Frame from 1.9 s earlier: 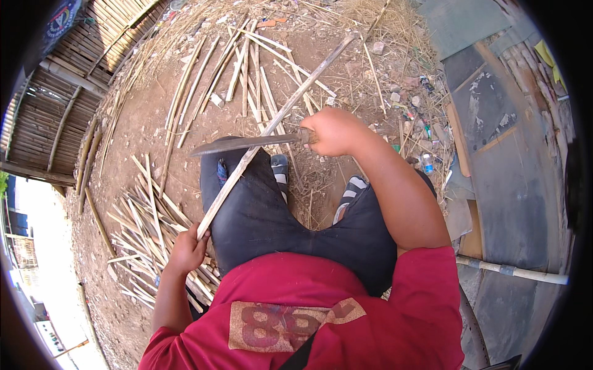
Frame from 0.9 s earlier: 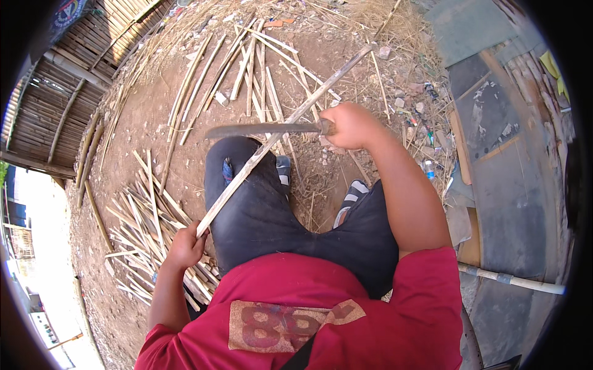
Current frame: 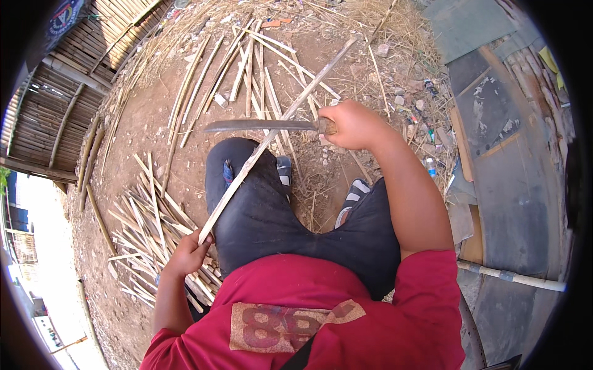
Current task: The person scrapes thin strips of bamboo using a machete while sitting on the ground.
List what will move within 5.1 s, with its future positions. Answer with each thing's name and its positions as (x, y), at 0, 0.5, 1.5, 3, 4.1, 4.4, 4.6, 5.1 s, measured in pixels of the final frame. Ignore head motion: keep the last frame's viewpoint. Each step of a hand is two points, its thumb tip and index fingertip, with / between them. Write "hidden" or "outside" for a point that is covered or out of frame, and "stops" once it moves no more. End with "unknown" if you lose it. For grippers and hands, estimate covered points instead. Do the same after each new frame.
machete: (276, 125) (270, 138) (286, 108) (284, 106) (280, 102) (318, 72) (286, 103) (288, 100)
weathered bamboo strip: (273, 134) (269, 134) (269, 131) (271, 119) (272, 127) (284, 136) (281, 131) (284, 126)
left hand: (211, 240)/(210, 242) (211, 240)/(211, 250) (210, 239)/(210, 243) (206, 232)/(205, 219) (201, 238)/(201, 223) (200, 235)/(200, 221) (202, 240)/(202, 226) (204, 238)/(204, 225)
right hand: (325, 139)/(327, 120) (321, 143)/(325, 129) (333, 131)/(333, 110) (330, 127)/(329, 117) (331, 126)/(332, 114) (359, 110)/(358, 100) (338, 125)/(336, 110) (336, 125)/(339, 109)

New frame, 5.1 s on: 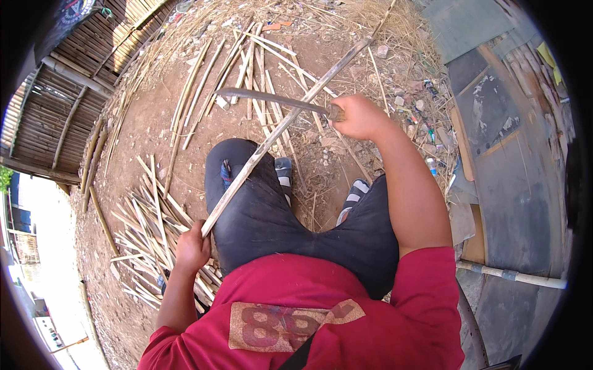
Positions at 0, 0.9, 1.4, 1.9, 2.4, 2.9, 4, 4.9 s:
machete: (285, 101) (310, 76) (302, 84) (281, 114) (332, 72) (401, 55) (406, 61) (393, 90)
weathered bamboo strip: (283, 127) (282, 129) (275, 131) (275, 130) (277, 131) (251, 113) hidden hidden
left hand: (205, 237)/(204, 225) (203, 234)/(205, 223) (206, 234)/(206, 224) (206, 231)/(206, 221) (203, 229)/(199, 221) (196, 233)/(192, 224) (199, 277)/(194, 281) (215, 242)/(204, 236)
right hand: (333, 124)/(336, 109) (344, 108)/(348, 94) (339, 116)/(342, 102) (330, 135)/(329, 128) (359, 112)/(358, 101) (388, 83)/(395, 89) (391, 86)/(395, 92) (405, 124)/(411, 121)

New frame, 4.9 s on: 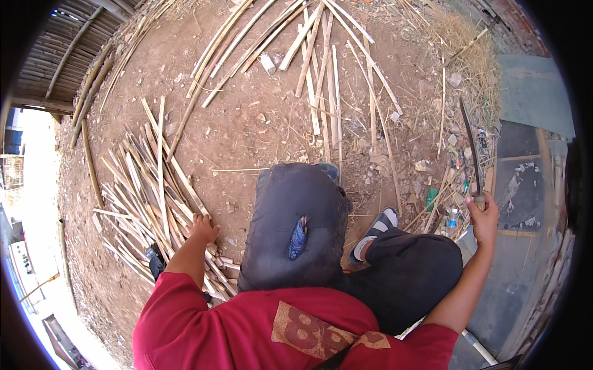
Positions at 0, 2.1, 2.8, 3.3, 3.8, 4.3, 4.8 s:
machete: (473, 157) (459, 197) (458, 194) (457, 189) (455, 186) stops
left hand: (220, 227)/(207, 215) (347, 141)/(341, 133) (332, 150)/(349, 139) (316, 129)/(317, 117) (293, 88)/(278, 78) (309, 98)/(305, 92) (299, 103)/(293, 97)
right hand: (469, 199)/(473, 196) (458, 237)/(463, 230) (456, 233)/(461, 226) (456, 231)/(460, 225) (456, 223)/(460, 218) stops

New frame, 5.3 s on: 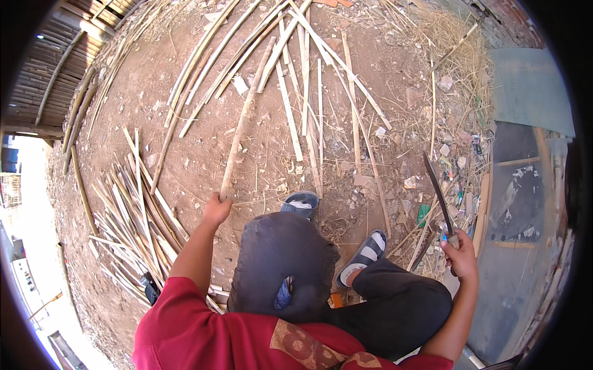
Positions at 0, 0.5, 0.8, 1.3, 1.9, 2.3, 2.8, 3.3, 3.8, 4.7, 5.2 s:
machete: (441, 202) (450, 179) (321, 217) (353, 207) (338, 203) (383, 186) (401, 183) (422, 175) (436, 162) (466, 202) (473, 205)
long pale bamboo strip: (245, 113) (221, 114) (337, 305) (395, 297) (397, 282) (401, 300) (389, 303) (398, 295) (403, 298) (416, 324) (422, 327)
left hand: (231, 197)/(223, 197) (188, 195)/(195, 215) (185, 270)/(194, 288) (223, 309)/(222, 319) (225, 302)/(218, 303) (229, 303)/(218, 301) (229, 301)/(217, 299) (231, 301)/(218, 298) (231, 303)/(218, 301) (237, 315)/(226, 299) (280, 279)/(284, 258)
right hand: (443, 243)/(448, 235) (446, 245)/(458, 224) (389, 267)/(405, 242) (397, 250)/(402, 231) (396, 243)/(400, 219) (413, 242)/(422, 214) (422, 240)/(433, 212) (433, 240)/(446, 213) (435, 229)/(448, 202) (416, 261)/(418, 244) (419, 268)/(423, 247)

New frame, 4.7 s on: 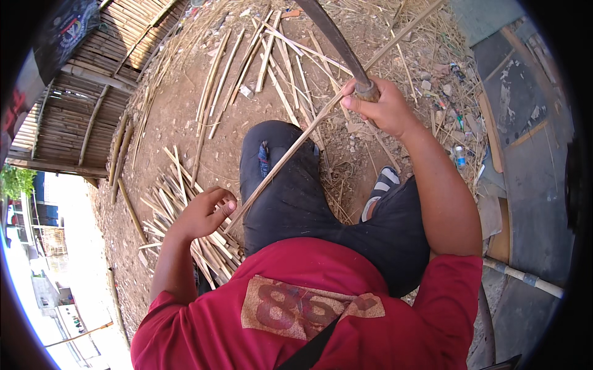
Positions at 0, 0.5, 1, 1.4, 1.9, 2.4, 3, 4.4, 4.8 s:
machete: (341, 44) (343, 41) (346, 43) (351, 44) (300, 51) (312, 130) (336, 74) (314, 112) (308, 125)
long pale bamboo strip: (328, 107) (332, 105) (331, 106) (340, 101) (346, 83) (338, 108) stops
left hand: (236, 203)/(232, 200) (259, 153)/(256, 132) (263, 142)/(254, 127) (257, 201)/(245, 183) (256, 211)/(241, 203) (251, 213)/(242, 212) (245, 210)/(242, 220) stops
right hand: (344, 101)/(346, 96) (347, 103)/(349, 94) (349, 101)/(350, 94) (352, 102)/(352, 93) (342, 117)/(339, 100) (373, 135)/(372, 116) (374, 116)/(377, 95) (373, 124)/(373, 112) (370, 129)/(369, 111)

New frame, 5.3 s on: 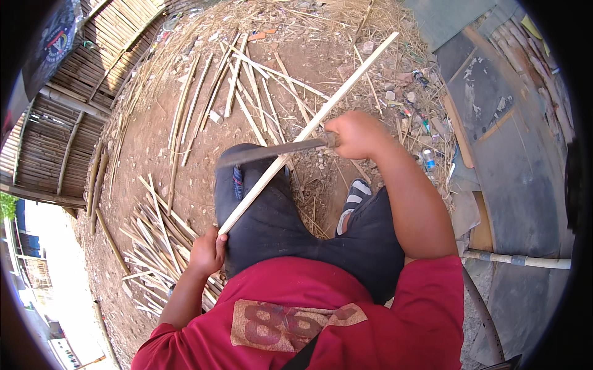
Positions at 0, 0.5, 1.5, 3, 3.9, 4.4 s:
machete: (281, 149) (305, 102) (312, 110) (324, 86) (314, 106) (320, 96)
long pale bamboo strip: (306, 132) (305, 125) (304, 128) (302, 120) (294, 133) (294, 137)
left hand: (226, 234)/(218, 236) (228, 231)/(220, 235) (228, 233)/(219, 235) (226, 227)/(219, 231) (224, 248)/(217, 252) (223, 247)/(216, 250)
right hand: (339, 151)/(340, 136) (345, 140)/(347, 132) (355, 132)/(353, 120) (363, 111)/(366, 105) (354, 136)/(357, 129) (362, 120)/(361, 112)

